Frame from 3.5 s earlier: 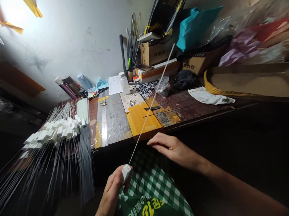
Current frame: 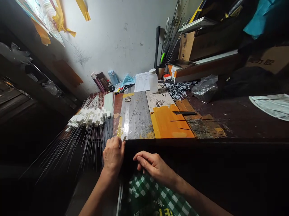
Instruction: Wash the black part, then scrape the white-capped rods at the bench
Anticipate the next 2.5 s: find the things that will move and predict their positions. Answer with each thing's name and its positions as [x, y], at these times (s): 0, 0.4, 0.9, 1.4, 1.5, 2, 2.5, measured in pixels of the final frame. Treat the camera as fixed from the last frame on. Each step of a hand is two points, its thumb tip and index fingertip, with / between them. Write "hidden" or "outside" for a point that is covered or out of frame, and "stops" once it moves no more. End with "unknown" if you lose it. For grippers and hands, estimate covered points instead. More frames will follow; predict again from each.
white foam block on a thin rod: [123, 138] [125, 147] [122, 143] [124, 151] [125, 149] [125, 145] [125, 146]
left hand: [122, 142]/[121, 145] [125, 150]/[125, 153] [122, 146]/[123, 146] [127, 150]/[127, 152] [127, 148]/[128, 152] [127, 144]/[128, 148] [126, 144]/[128, 146]
right hand: [137, 157]/[133, 161] [144, 163]/[140, 167] [140, 158]/[136, 161] [134, 132]/[129, 130] [131, 132]/[127, 129] [126, 132]/[124, 126] [125, 133]/[124, 128]

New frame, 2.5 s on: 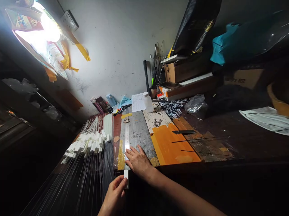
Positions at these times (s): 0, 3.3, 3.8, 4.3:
white foam block on a thin rod: [108, 138] [105, 139] [107, 138] [123, 156]
right hand: [125, 161]/[123, 154] [101, 146]/[104, 147] [103, 146]/[106, 143] [130, 180]/[130, 177]

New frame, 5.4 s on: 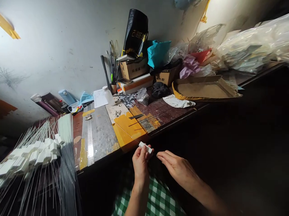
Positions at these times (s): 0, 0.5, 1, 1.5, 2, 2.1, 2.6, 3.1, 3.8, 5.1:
right hand: [161, 157]/[156, 158] [160, 153]/[156, 157] [160, 155]/[157, 159] [160, 156]/[159, 159] [158, 157]/[154, 160] [160, 160]/[155, 161] [171, 171]/[165, 168] [155, 155]/[150, 157] [154, 154]/[151, 155] [171, 169]/[164, 166]

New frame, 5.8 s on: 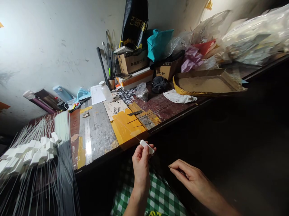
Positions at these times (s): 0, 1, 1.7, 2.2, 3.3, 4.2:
white foam block on a thin rod: [147, 147] [145, 146] [142, 144] [142, 145] [149, 144] [229, 154]
left hand: [146, 145]/[149, 143] [146, 144]/[148, 146] [141, 141]/[143, 143] [141, 142]/[144, 145] [151, 146]/[151, 139] [221, 205]/[216, 189]
right hand: [171, 168]/[171, 173] [160, 159]/[156, 160] [152, 154]/[151, 154] [153, 155]/[150, 156] [181, 162]/[174, 156] outside/[273, 172]

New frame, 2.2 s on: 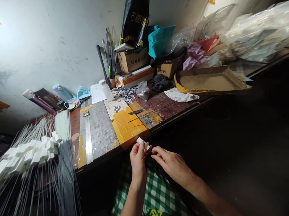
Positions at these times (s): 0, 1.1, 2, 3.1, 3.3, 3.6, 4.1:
white foam block on a thin rod: [143, 144] [150, 144] [233, 154] [145, 143] stops
left hand: [142, 142]/[145, 145] [152, 145]/[152, 138] [225, 206]/[219, 190] [144, 139]/[146, 139] stops
right hand: [154, 155]/[151, 155] [183, 162]/[176, 156] outside/[280, 172] [161, 154]/[159, 156] [158, 152]/[155, 153] [158, 152]/[156, 152] [161, 153]/[160, 156]

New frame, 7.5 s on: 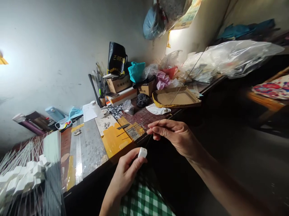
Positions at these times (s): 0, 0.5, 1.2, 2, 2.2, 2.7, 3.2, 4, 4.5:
white foam block on a thin rod: [142, 154] [132, 159] [76, 194] [77, 191] [78, 191] [76, 192] [104, 189] [107, 184] [107, 183]
left hand: [144, 156]/[148, 155] [134, 161]/[137, 158] [79, 185]/[83, 189] [81, 180]/[81, 186] [81, 180]/[82, 186] [79, 187]/[84, 190] [105, 189]/[109, 188] [108, 185]/[111, 180] [108, 186]/[107, 182]
right hand: [152, 129]/[149, 127] [138, 135]/[137, 136] [89, 168]/[91, 170] [78, 169]/[73, 171] [78, 169]/[73, 171] [96, 155]/[92, 153] [134, 133]/[131, 133] [124, 162]/[119, 164] [125, 183]/[124, 188]

